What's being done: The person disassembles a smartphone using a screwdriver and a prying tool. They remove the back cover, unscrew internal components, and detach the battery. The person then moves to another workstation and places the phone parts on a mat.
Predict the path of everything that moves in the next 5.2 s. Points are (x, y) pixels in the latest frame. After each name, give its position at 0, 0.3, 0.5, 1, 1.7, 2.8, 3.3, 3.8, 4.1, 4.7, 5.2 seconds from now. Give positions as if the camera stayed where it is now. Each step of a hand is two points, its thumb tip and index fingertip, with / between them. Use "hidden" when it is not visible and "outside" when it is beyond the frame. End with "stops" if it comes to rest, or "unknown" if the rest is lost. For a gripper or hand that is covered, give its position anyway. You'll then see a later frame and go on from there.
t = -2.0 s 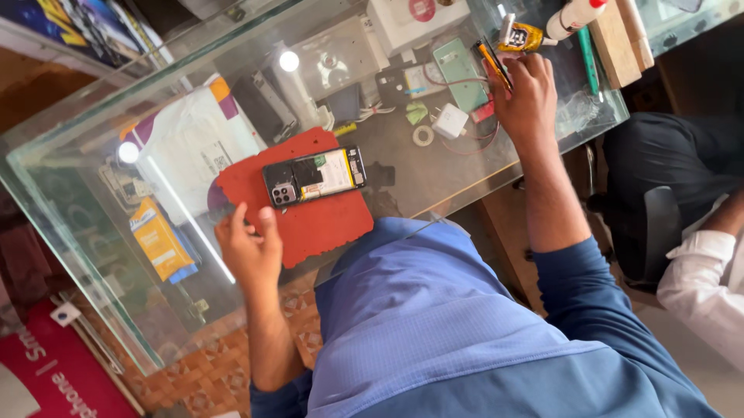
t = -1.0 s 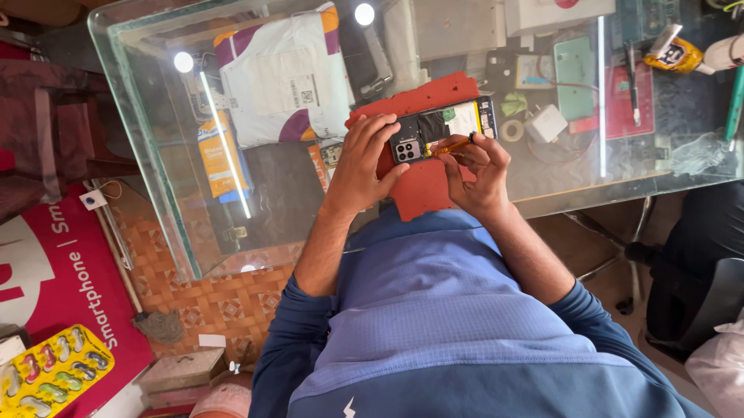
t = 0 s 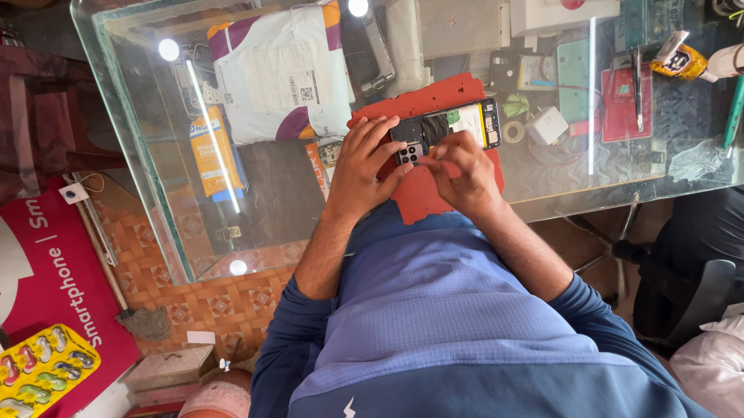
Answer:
orange precision screwdriver: (439, 156) (440, 148) (437, 148) (437, 154) (458, 149) hidden hidden hidden (423, 217) (407, 166) (467, 119)
gray phone back cover: hidden hidden hidden hidden hidden hidden hidden hidden (398, 147) (332, 182) (319, 157)
left hand: (411, 166)/(402, 147) (410, 164)/(401, 147) (410, 165)/(402, 148) (411, 165)/(401, 148) (417, 166)/(411, 153) (428, 160)/(422, 155) (422, 156)/(418, 153) (424, 157)/(416, 149) (352, 157)/(342, 150) (322, 182)/(314, 163) (364, 163)/(342, 135)
right hand: (425, 161)/(437, 152) (429, 158)/(442, 140) (431, 159)/(445, 139) (437, 161)/(447, 142) (452, 155)/(472, 136) outside unknown

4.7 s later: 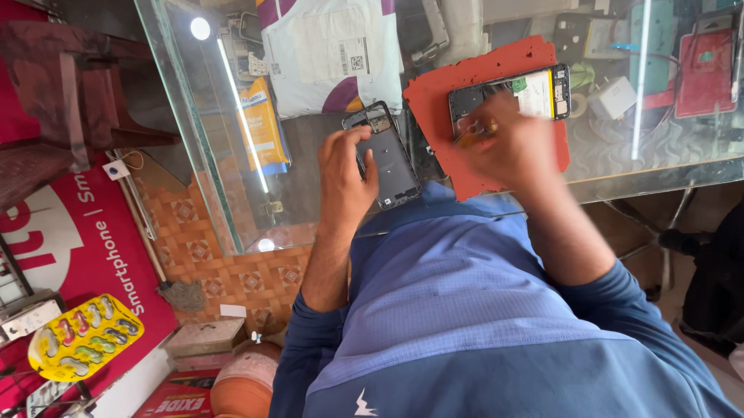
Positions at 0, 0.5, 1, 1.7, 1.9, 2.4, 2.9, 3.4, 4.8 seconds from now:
orange precision screwdriver: (470, 137) (541, 85) (518, 85) (498, 92) (495, 91) (501, 86) (512, 86) (542, 67) (531, 69)
gray phone back cover: (382, 156) (374, 126) stops
left hand: (374, 154)/(368, 133) (421, 134)/(400, 104) (476, 141)/(465, 108) (476, 140)/(465, 108) (477, 141)/(465, 109) (476, 139)/(476, 107) (477, 139)/(478, 109) (482, 110)/(478, 102) (455, 105)/(451, 93)
right hand: (460, 132)/(468, 123) (532, 87)/(548, 76) (503, 97)/(536, 79) (485, 98)/(510, 75) (490, 102)/(510, 77) (496, 98)/(517, 69) (492, 98)/(521, 65) (527, 84)/(577, 41) (514, 87)/(569, 50)

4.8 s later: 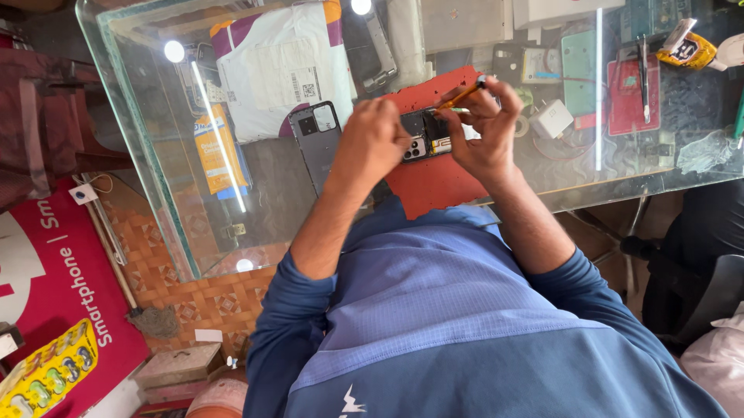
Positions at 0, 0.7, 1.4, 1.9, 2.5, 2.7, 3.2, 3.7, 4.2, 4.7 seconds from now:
orange precision screwdriver: (459, 98) (424, 123) (415, 108) (389, 89) (439, 89) (432, 117) (414, 134) (408, 153) (406, 139) (404, 127)
small camera lens cover: (415, 147) (415, 147) (415, 147) (411, 148) (415, 173) (390, 171) (332, 184) (329, 182) stops
left hand: (398, 130)/(392, 119) (323, 163)/(319, 148) (414, 166)/(388, 127) (417, 163)/(393, 138) (400, 178)/(405, 167) (384, 178)/(384, 166) (324, 182)/(325, 172) (362, 174)/(344, 150) (404, 164)/(381, 114) (404, 163)/(379, 114)
right hand: (449, 113)/(487, 82) (417, 136)/(439, 111) (407, 124)/(426, 82) (393, 114)/(385, 56) (425, 111)/(455, 62) (423, 132)/(452, 101) (412, 142)/(423, 126) (401, 150)/(404, 136) (406, 148)/(403, 134) (401, 144)/(404, 123)

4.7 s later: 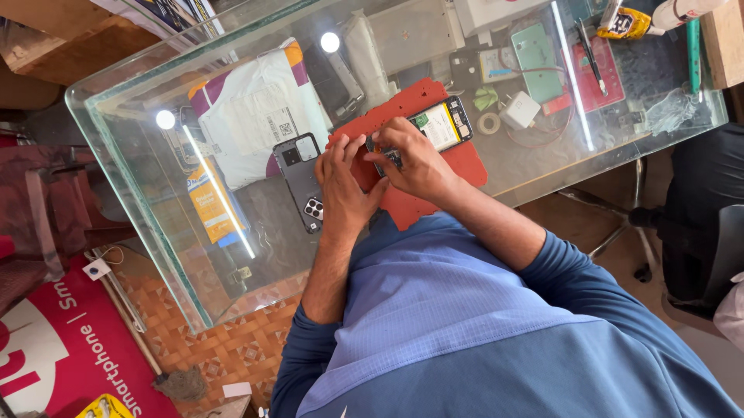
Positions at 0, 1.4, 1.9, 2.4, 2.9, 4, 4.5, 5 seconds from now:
orange precision screwdriver: (374, 144) (494, 124) (509, 126) (505, 120) (496, 124) (474, 142) (466, 146) (452, 147)
opened smartphone with exposed battery: (421, 134) (428, 136) (428, 136) (428, 136) (431, 132) (412, 146) stops
left hand: (384, 178)/(350, 137) (381, 157)/(371, 153) (304, 179)/(298, 174) (353, 172)/(340, 151) (439, 156)/(431, 129) (428, 165)/(411, 151) stops
right hand: (376, 161)/(373, 140) (489, 138)/(520, 108) (503, 141)/(535, 107) (494, 135)/(532, 105) (483, 138)/(525, 116) (469, 154)/(500, 133) (461, 156)/(485, 137) (445, 156)/(456, 140)

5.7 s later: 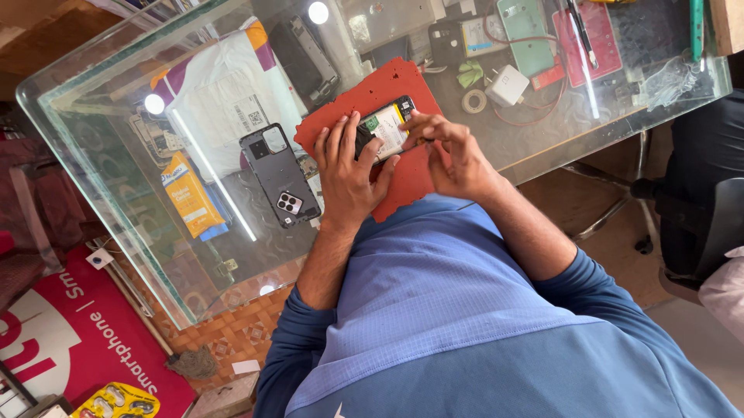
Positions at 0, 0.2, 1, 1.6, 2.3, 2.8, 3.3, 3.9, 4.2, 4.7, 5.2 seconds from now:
orange precision screwdriver: (422, 139) (424, 130) (431, 135) (447, 121) (427, 135) (440, 124) (428, 135) (445, 130) (468, 115) (474, 107) (485, 104)
left hand: (395, 154)/(377, 138) (396, 154)/(377, 138) (412, 153)/(402, 144) (408, 146)/(407, 142) (338, 156)/(334, 154) (271, 177)/(267, 159) (408, 148)/(407, 133) (415, 146)/(410, 135) (420, 143)/(416, 140) (421, 143)/(418, 140) (413, 139)/(411, 134)
right hand: (424, 147)/(430, 126) (418, 140)/(432, 117) (439, 138)/(454, 115) (440, 134)/(470, 103) (431, 141)/(436, 125) (432, 137)/(438, 115) (430, 142)/(440, 124) (447, 131)/(463, 118) (461, 122)/(487, 99) (464, 118)/(494, 89) (473, 115)/(507, 85)

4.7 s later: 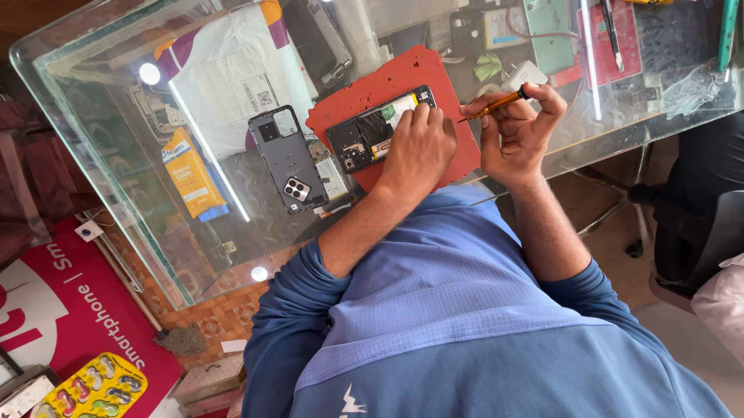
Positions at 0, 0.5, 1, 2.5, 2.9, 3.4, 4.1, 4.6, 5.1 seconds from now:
orange precision screwdriver: (499, 103) (510, 102) (512, 98) (502, 102) (477, 102) (454, 104) (464, 88) (440, 93) (408, 140)
left hand: (436, 136)/(433, 133) (428, 131)/(427, 126) (437, 137)/(435, 138) (433, 123)/(431, 124) (393, 131)/(385, 123) (281, 155)/(260, 145) (273, 159)/(260, 149) (272, 164)/(259, 147) (373, 147)/(366, 130)
right hand: (485, 114)/(523, 87) (495, 112)/(537, 84) (497, 109)/(539, 80) (492, 114)/(533, 80) (463, 116)/(504, 91) (445, 117)/(476, 94) (453, 102)/(486, 78) (434, 98)/(450, 85) (435, 120)/(431, 96)

